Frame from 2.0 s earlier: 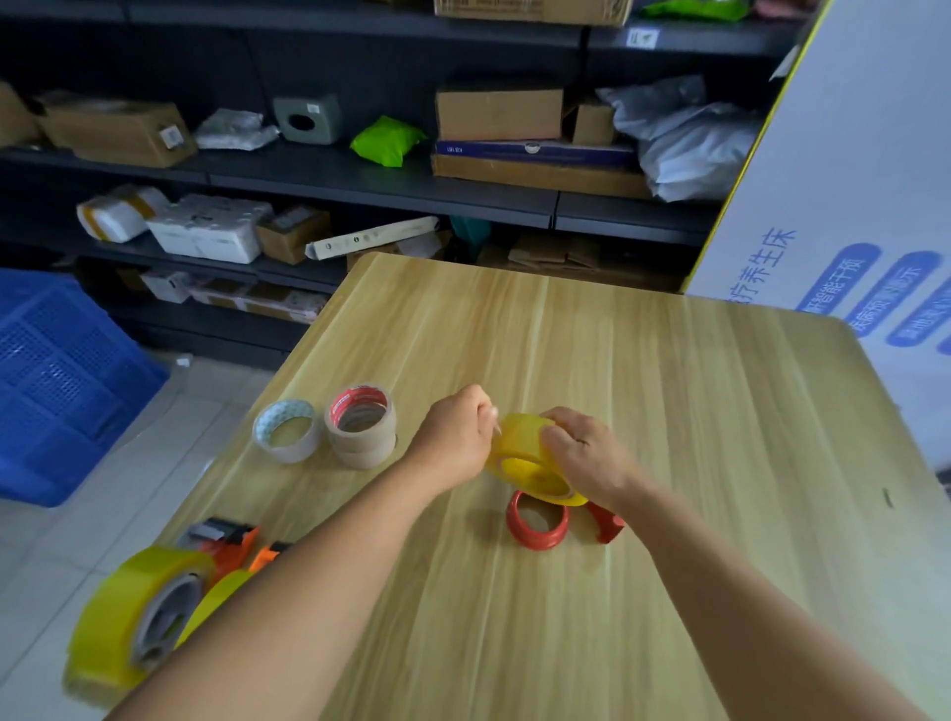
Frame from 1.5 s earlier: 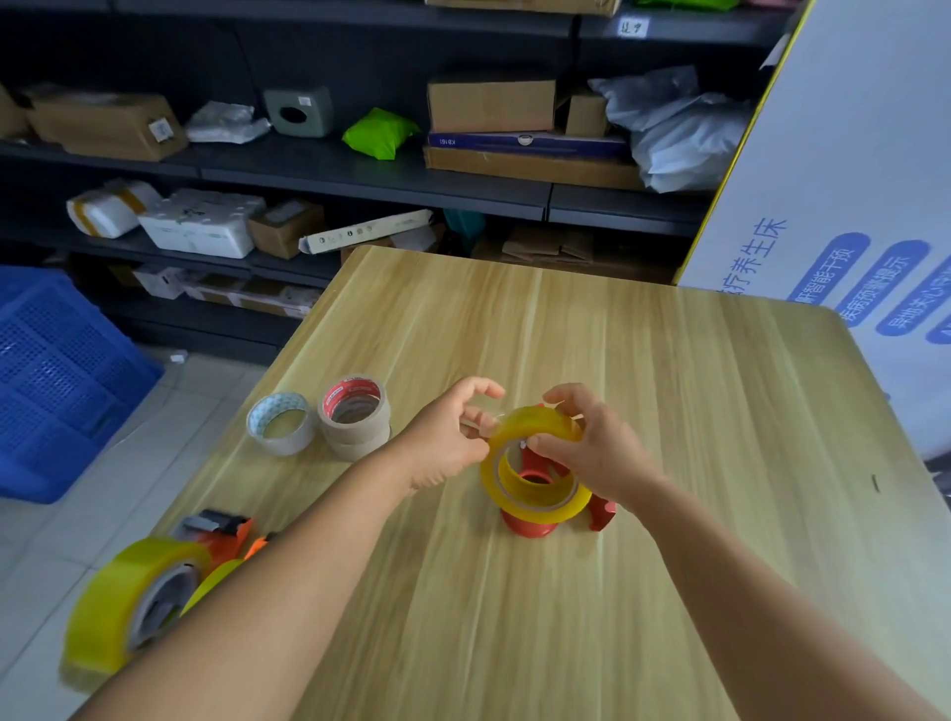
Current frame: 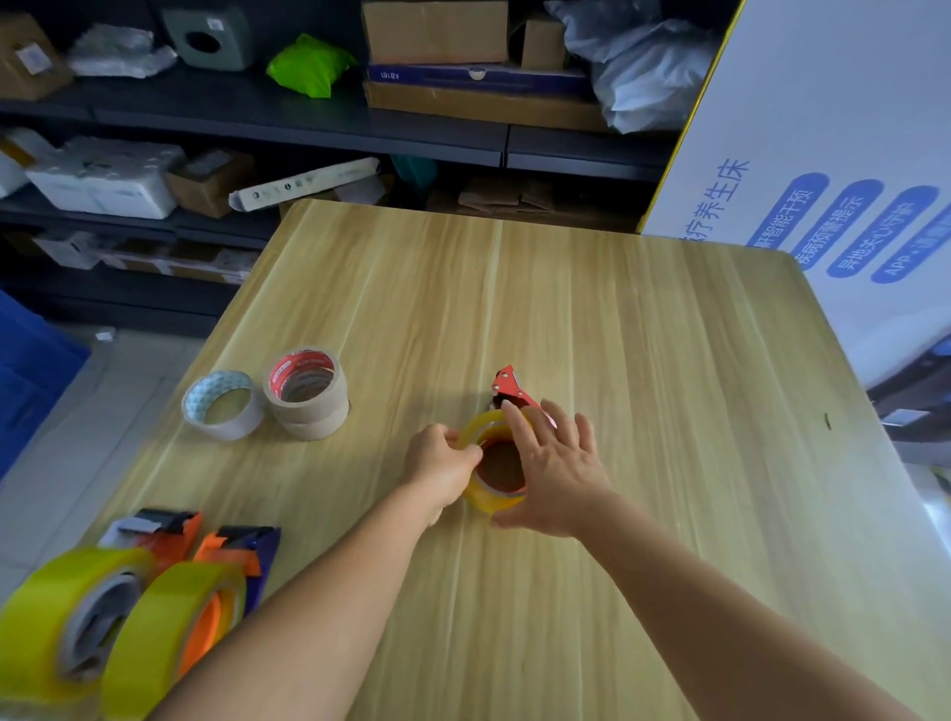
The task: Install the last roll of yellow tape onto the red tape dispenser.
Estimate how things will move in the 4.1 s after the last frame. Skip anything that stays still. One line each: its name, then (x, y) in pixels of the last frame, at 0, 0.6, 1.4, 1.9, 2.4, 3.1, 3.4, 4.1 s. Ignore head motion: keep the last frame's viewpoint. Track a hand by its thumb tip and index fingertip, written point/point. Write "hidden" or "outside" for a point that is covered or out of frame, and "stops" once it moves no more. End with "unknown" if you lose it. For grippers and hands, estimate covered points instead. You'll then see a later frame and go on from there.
yellow tape roll: (502, 462) (506, 462) (538, 451) (556, 462) (563, 455) (574, 448) (573, 459) (581, 403)
red tape dispenser: (520, 427) (520, 427) (545, 425) (552, 491) (542, 452) (544, 424) (535, 428) (552, 383)
left hand: (475, 444)/(460, 432) (447, 475)/(474, 458) (531, 437)/(521, 406) (548, 406)/(540, 419) (509, 388)/(509, 399) (490, 352)/(497, 364) (490, 327)/(498, 342) (540, 248)/(535, 271)
right hand: (489, 515)/(507, 395) (480, 498)/(496, 454) (549, 474)/(541, 460) (526, 463)/(562, 440) (542, 461)/(564, 437) (526, 437)/(569, 433) (520, 422)/(551, 440) (555, 412)/(590, 399)

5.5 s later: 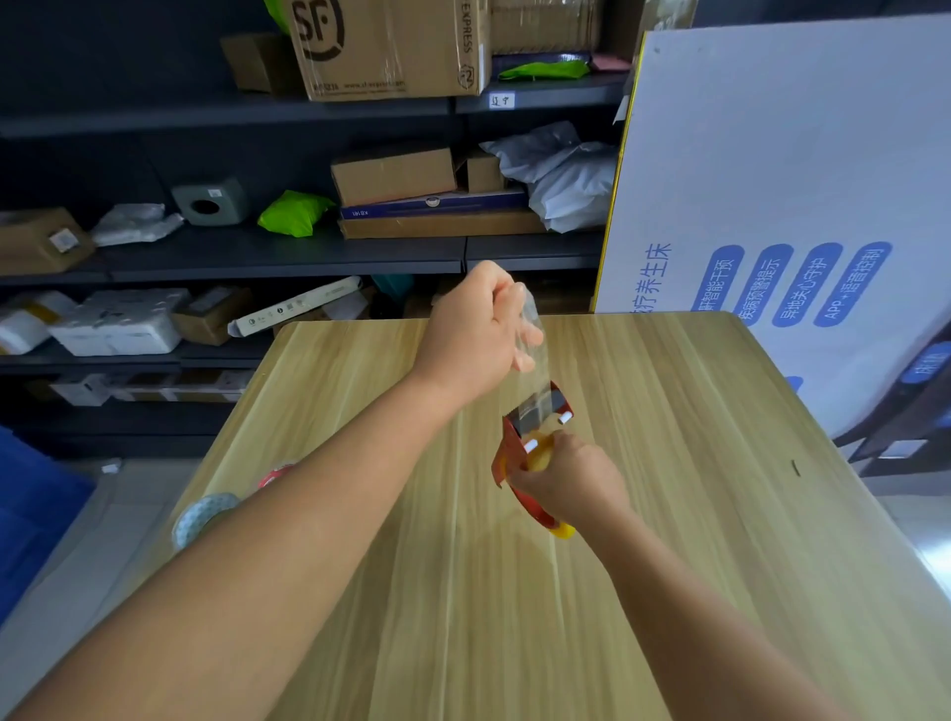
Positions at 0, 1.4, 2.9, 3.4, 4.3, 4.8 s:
yellow tape roll: (556, 485) (538, 496) (528, 504) (527, 510) (408, 618) outside
red tape dispenser: (529, 458) (518, 463) (504, 471) (501, 480) (383, 593) outside
left hand: (511, 273)/(516, 298) (404, 437)/(398, 420) (429, 485)/(423, 465) (436, 520)/(435, 496) outside/(367, 637) outside
right hand: (512, 453)/(551, 465) (536, 505)/(536, 476) (523, 457)/(524, 473) (532, 440)/(514, 433) (419, 526)/(409, 558) (359, 696)/(345, 702)

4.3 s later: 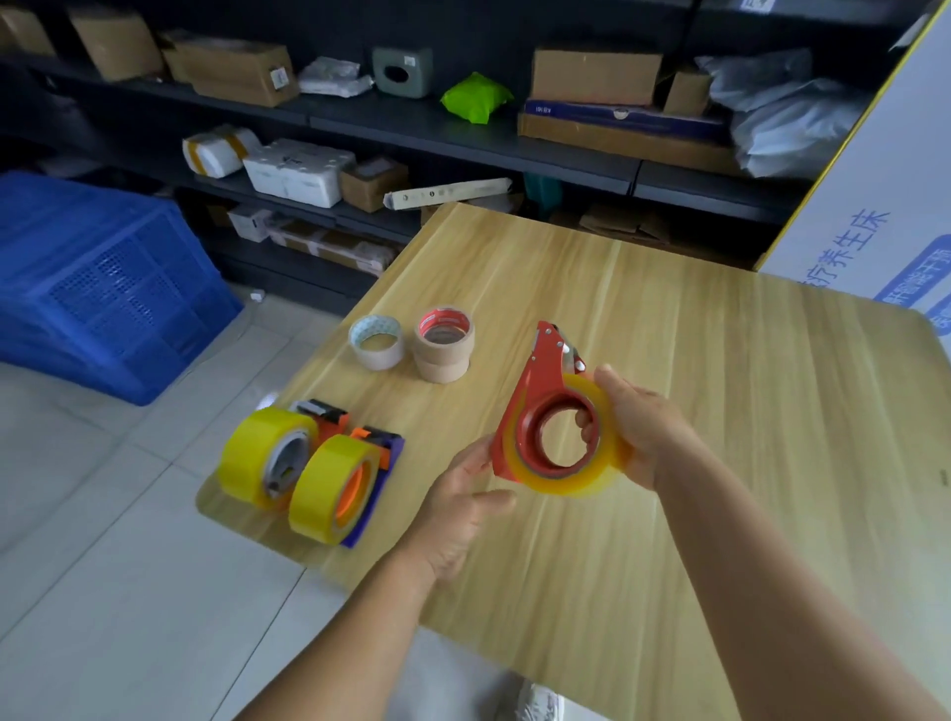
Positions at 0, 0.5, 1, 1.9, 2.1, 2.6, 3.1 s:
yellow tape roll: (560, 434) (474, 516) (430, 532) (413, 527) (414, 532) stops
red tape dispenser: (544, 409) (451, 503) (413, 548) (408, 542) (409, 545) (408, 552) (423, 552)
left hand: (516, 506)/(518, 439) (476, 573)/(469, 526) (393, 565)/(417, 558) (382, 557)/(399, 565) (385, 563)/(399, 581) (391, 535)/(391, 529) (404, 543)/(378, 507)
right hand: (590, 368)/(574, 389) (508, 473)/(497, 473) (425, 519)/(429, 503) (399, 520)/(422, 489) (397, 526)/(415, 495) (396, 532)/(408, 504) (406, 520)/(439, 485)

